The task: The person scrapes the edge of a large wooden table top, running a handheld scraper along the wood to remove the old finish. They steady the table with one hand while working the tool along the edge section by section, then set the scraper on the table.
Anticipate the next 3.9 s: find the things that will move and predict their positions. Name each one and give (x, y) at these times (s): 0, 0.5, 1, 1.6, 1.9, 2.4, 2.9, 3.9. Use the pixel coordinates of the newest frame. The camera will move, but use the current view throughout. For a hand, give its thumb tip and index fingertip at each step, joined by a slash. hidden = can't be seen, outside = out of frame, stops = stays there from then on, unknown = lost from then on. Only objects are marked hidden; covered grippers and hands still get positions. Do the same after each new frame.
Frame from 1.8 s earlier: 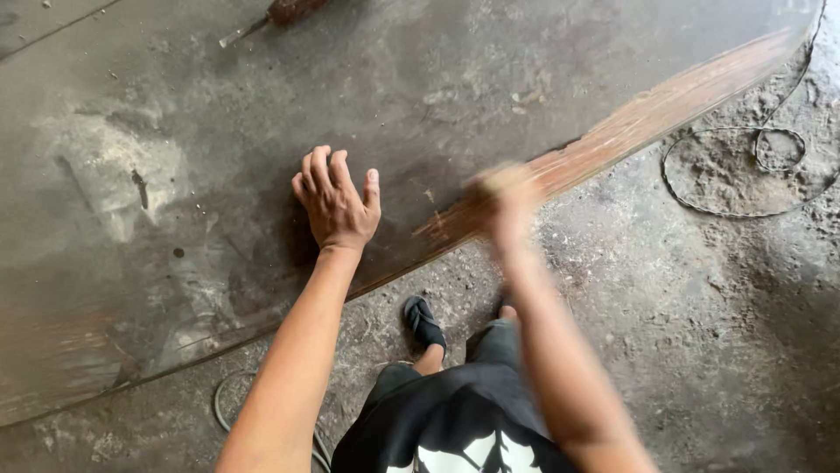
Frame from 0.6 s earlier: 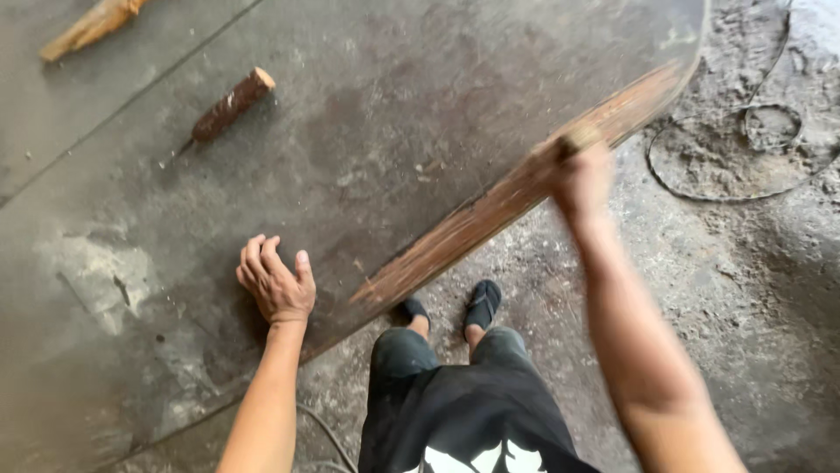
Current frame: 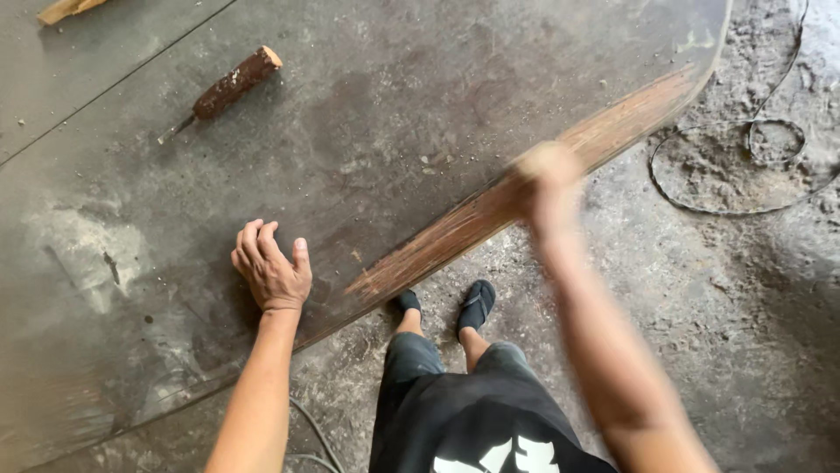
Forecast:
wooden-handled scraper: (532, 168) (681, 73) (590, 133) (653, 98) (473, 205) (594, 130) (699, 62) (640, 92)
left hand: (301, 240)/(272, 224) (413, 142)/(381, 121) (417, 142)/(383, 118) stops
right hand: (503, 171)/(499, 179) (628, 91)/(618, 107) (580, 131)/(578, 133) (628, 95)/(620, 113) (532, 156)/(522, 161) (584, 125)/(582, 151) (656, 56)/(646, 81) (627, 79)/(616, 102)

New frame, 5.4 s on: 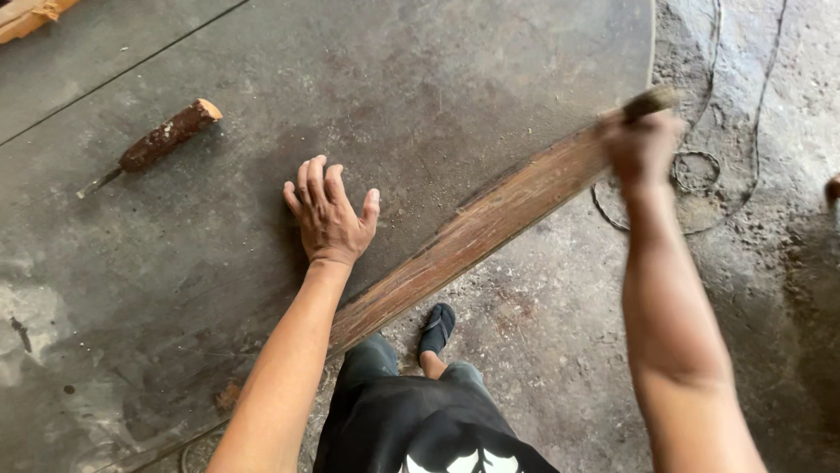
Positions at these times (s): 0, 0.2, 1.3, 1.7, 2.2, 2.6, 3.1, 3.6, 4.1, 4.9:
wooden-handled scraper: (643, 105) (461, 208) (607, 153) (619, 119) (594, 197) (637, 160) (665, 150) (682, 102) (662, 95) (691, 95)
right hand: (597, 118)/(589, 139) (485, 184)/(474, 191) (552, 155)/(550, 173) (561, 137)/(553, 161) (557, 198)/(557, 214) (597, 161)/(603, 173) (637, 139)/(640, 142) (628, 115)/(625, 121) (623, 97)/(622, 103) (646, 105)/(643, 115)

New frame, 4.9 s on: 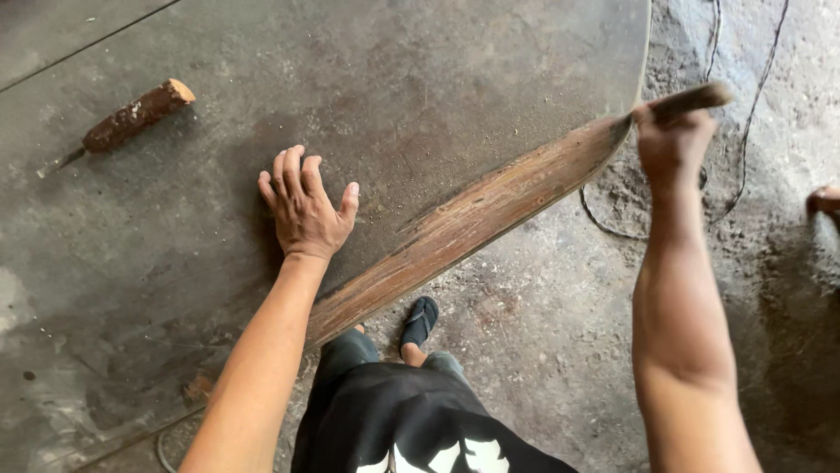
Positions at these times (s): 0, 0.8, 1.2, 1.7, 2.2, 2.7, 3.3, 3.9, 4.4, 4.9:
wooden-handled scraper: (682, 102) (661, 106) (672, 99) (667, 121) (653, 142) (526, 217) (510, 425) (334, 437) (350, 392) (307, 418)
left hand: (355, 186)/(317, 158) (352, 184)/(315, 156) (352, 184)/(315, 157) (352, 184)/(315, 157) (352, 183)/(314, 156) (353, 177)/(314, 152) (254, 362)/(247, 339) (79, 443)/(71, 427) (111, 416)/(100, 399) (83, 345)/(70, 331)
right hand: (637, 110)/(634, 119) (615, 113)/(615, 114) (622, 105)/(624, 108) (626, 123)/(625, 131) (605, 146)/(608, 149) (490, 216)/(487, 219) (462, 396)/(467, 396) (295, 439)/(301, 421) (312, 392)/(318, 384) (278, 411)/(285, 405)

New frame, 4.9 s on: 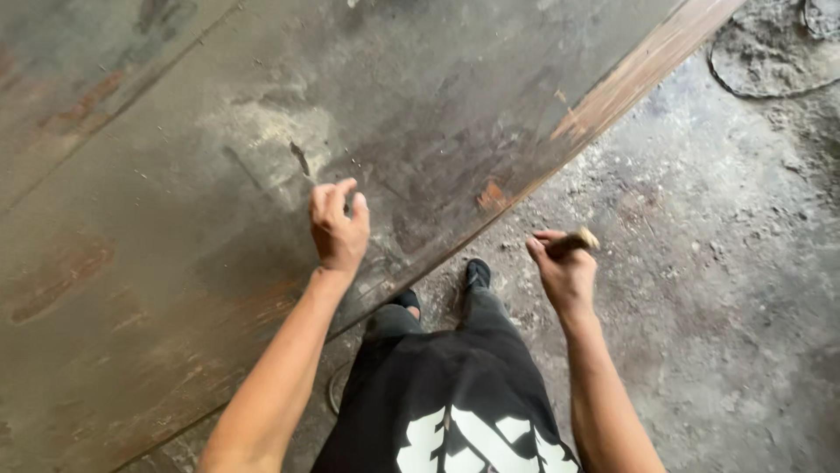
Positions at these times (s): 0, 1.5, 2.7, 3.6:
wooden-handled scraper: (567, 243) (495, 204) (530, 176) (545, 162)
left hand: (360, 199)/(351, 184) (367, 185)/(338, 171) stops
right hand: (534, 245)/(537, 241) (491, 183)/(489, 192) (534, 165)/(543, 182) (517, 154)/(521, 178)

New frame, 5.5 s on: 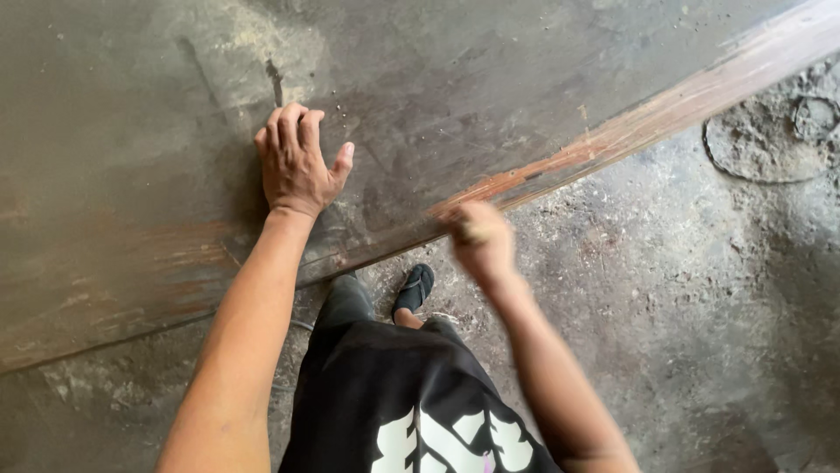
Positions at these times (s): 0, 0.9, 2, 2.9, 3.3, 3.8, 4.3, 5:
wooden-handled scraper: (469, 231) (621, 159) (635, 148) (639, 132) (574, 151) (641, 130) (640, 132) (389, 250)
right hand: (496, 190)/(492, 209) (579, 146)/(567, 166) (578, 150)/(572, 171) (595, 126)/(592, 139) (543, 140)/(532, 165) (608, 116)/(590, 145) (584, 137)/(575, 152) (414, 226)/(407, 223)

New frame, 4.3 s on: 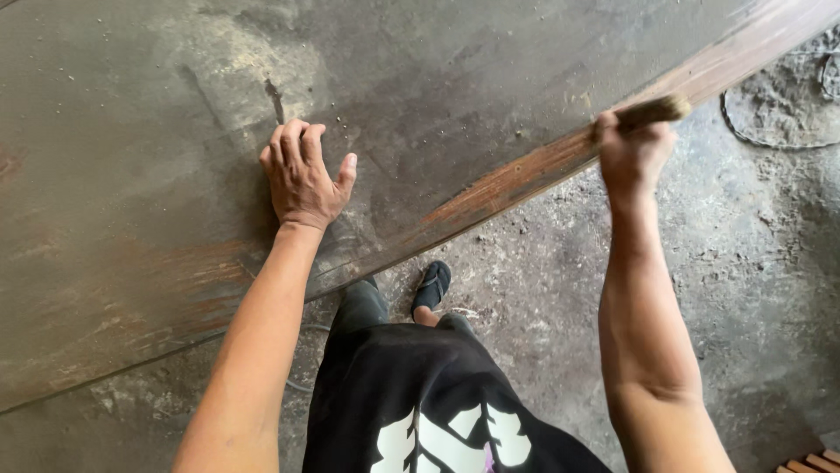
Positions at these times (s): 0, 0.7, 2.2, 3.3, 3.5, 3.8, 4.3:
wooden-handled scraper: (646, 113) (399, 253) (622, 156) (649, 146) (498, 220) (610, 163) (542, 189)
left hand: (352, 155)/(320, 128) (351, 153)/(319, 125) (349, 156)/(317, 127) (349, 156)/(317, 128) (349, 155)/(316, 127) (352, 153)/(318, 125) (346, 187)/(324, 147)
right hand: (588, 122)/(580, 139) (422, 227)/(415, 225) (579, 157)/(584, 161) (588, 150)/(586, 162) (501, 215)/(496, 213) (570, 152)/(558, 163) (498, 188)/(498, 199)

